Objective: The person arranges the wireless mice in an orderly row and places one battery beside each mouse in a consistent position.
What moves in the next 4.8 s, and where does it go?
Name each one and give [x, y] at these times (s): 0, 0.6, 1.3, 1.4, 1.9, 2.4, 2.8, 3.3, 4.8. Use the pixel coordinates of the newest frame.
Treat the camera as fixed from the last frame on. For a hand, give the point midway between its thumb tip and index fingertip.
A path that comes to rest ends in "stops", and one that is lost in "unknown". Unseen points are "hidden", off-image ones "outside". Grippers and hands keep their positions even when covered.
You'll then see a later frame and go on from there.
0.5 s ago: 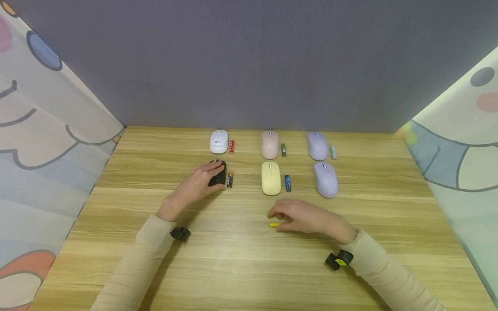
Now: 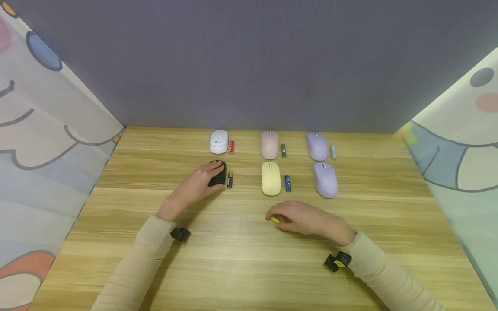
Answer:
yellow battery: [276, 220] [278, 223] [279, 221] [281, 218] [302, 200] [323, 187] [335, 182] [343, 181] [340, 182]
right hand: [271, 227] [277, 231] [279, 228] [281, 224] [303, 204] [326, 192] [338, 186] [346, 185] [345, 186]

